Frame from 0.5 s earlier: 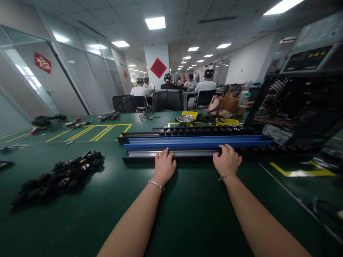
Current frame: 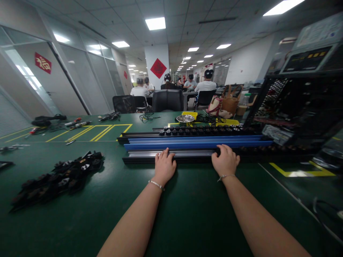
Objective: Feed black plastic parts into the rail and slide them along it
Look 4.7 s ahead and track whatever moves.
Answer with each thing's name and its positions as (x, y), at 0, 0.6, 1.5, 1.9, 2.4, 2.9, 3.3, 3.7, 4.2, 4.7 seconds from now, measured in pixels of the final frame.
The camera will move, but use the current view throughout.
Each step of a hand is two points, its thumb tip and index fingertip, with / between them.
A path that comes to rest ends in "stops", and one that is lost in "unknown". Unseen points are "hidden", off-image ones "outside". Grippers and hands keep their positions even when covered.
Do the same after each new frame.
small black plastic part: (218, 151) (216, 151) (213, 151) (210, 151) (208, 152) (205, 152) (202, 152) (199, 152) (196, 152) (193, 152)
right hand: (217, 154)/(217, 146) (216, 154)/(215, 147) (213, 154)/(211, 147) (212, 154)/(209, 148) (211, 155)/(207, 148) (209, 155)/(206, 149) (208, 156)/(204, 149) (206, 157)/(201, 150) (204, 158)/(197, 151) (201, 159)/(195, 151)

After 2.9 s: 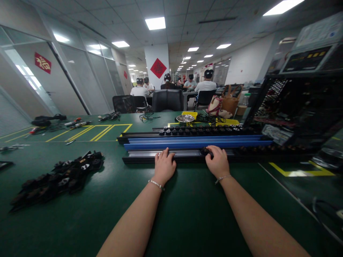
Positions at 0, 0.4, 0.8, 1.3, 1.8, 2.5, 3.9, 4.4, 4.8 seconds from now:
small black plastic part: (205, 151) (202, 151) (199, 152) (196, 152) (193, 152) (190, 151) (180, 152) (175, 152) (172, 152)
left hand: (174, 161)/(174, 154) (174, 161)/(174, 154) (174, 161)/(174, 155) (174, 161)/(174, 154) (174, 161)/(174, 154) (173, 160)/(172, 150) (186, 166)/(185, 152) (184, 166)/(183, 152) (181, 162)/(176, 152)
right hand: (209, 155)/(205, 149) (208, 156)/(203, 149) (206, 156)/(201, 150) (203, 158)/(197, 151) (201, 159)/(195, 150) (197, 161)/(193, 153) (191, 165)/(186, 154) stops

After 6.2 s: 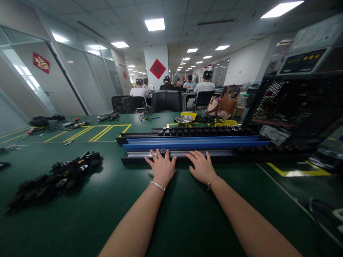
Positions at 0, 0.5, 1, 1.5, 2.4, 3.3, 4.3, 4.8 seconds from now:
small black plastic part: (163, 152) (162, 152) (159, 152) (157, 152) (151, 152) (144, 152) (136, 152) (132, 153)
left hand: (175, 158)/(167, 151) (172, 156)/(165, 151) (170, 156)/(164, 150) (166, 154)/(162, 150) (158, 153)/(156, 150) (149, 152)/(150, 150) (142, 151)/(142, 152) (137, 153)/(138, 152)

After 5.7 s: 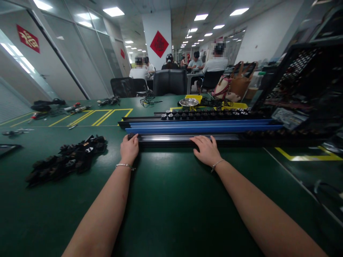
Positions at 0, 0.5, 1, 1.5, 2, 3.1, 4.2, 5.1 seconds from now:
small black plastic part: (131, 136) (127, 136) (123, 136) (86, 141) hidden hidden hidden hidden
small black plastic part: hidden hidden hidden hidden hidden (239, 136) (235, 135) (230, 135)
left hand: (135, 138)/(137, 134) (131, 138)/(134, 135) (128, 138)/(130, 135) (94, 140)/(94, 140) (77, 148)/(75, 147) (176, 143)/(174, 137) stops
right hand: (195, 148)/(190, 140) (195, 148)/(190, 140) (195, 148)/(190, 140) (195, 147)/(190, 140) (200, 142)/(196, 136) (235, 137)/(238, 131) (233, 137)/(233, 129) (231, 137)/(232, 130)

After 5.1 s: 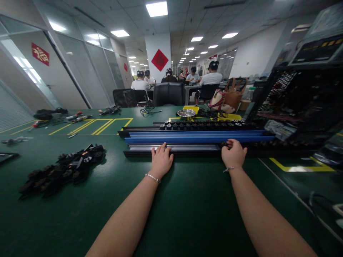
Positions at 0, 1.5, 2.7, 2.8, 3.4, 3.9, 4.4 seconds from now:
small black plastic part: (225, 146) (215, 147) (209, 147) (209, 146) (206, 146) (204, 146) (202, 147)
right hand: (226, 148)/(226, 141) (223, 148)/(219, 147) (217, 148)/(212, 147) (216, 149)/(212, 147) (214, 149)/(209, 147) (211, 149)/(207, 148) (209, 149)/(205, 147)

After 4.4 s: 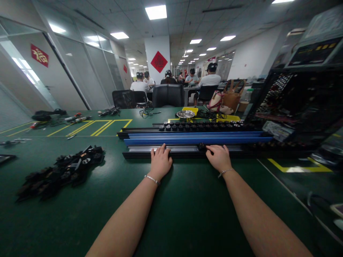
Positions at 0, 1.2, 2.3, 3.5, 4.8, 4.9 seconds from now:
small black plastic part: (202, 148) (194, 148) (189, 148) (184, 148) (180, 148) (181, 148)
left hand: (170, 157)/(170, 150) (170, 157)/(170, 150) (170, 157)/(170, 150) (171, 158)/(171, 150) (176, 161)/(179, 145) (176, 162)/(180, 146)
right hand: (208, 150)/(204, 149) (203, 153)/(198, 150) (198, 156)/(193, 149) (194, 159)/(189, 149) (189, 161)/(184, 149) (189, 161)/(184, 149)

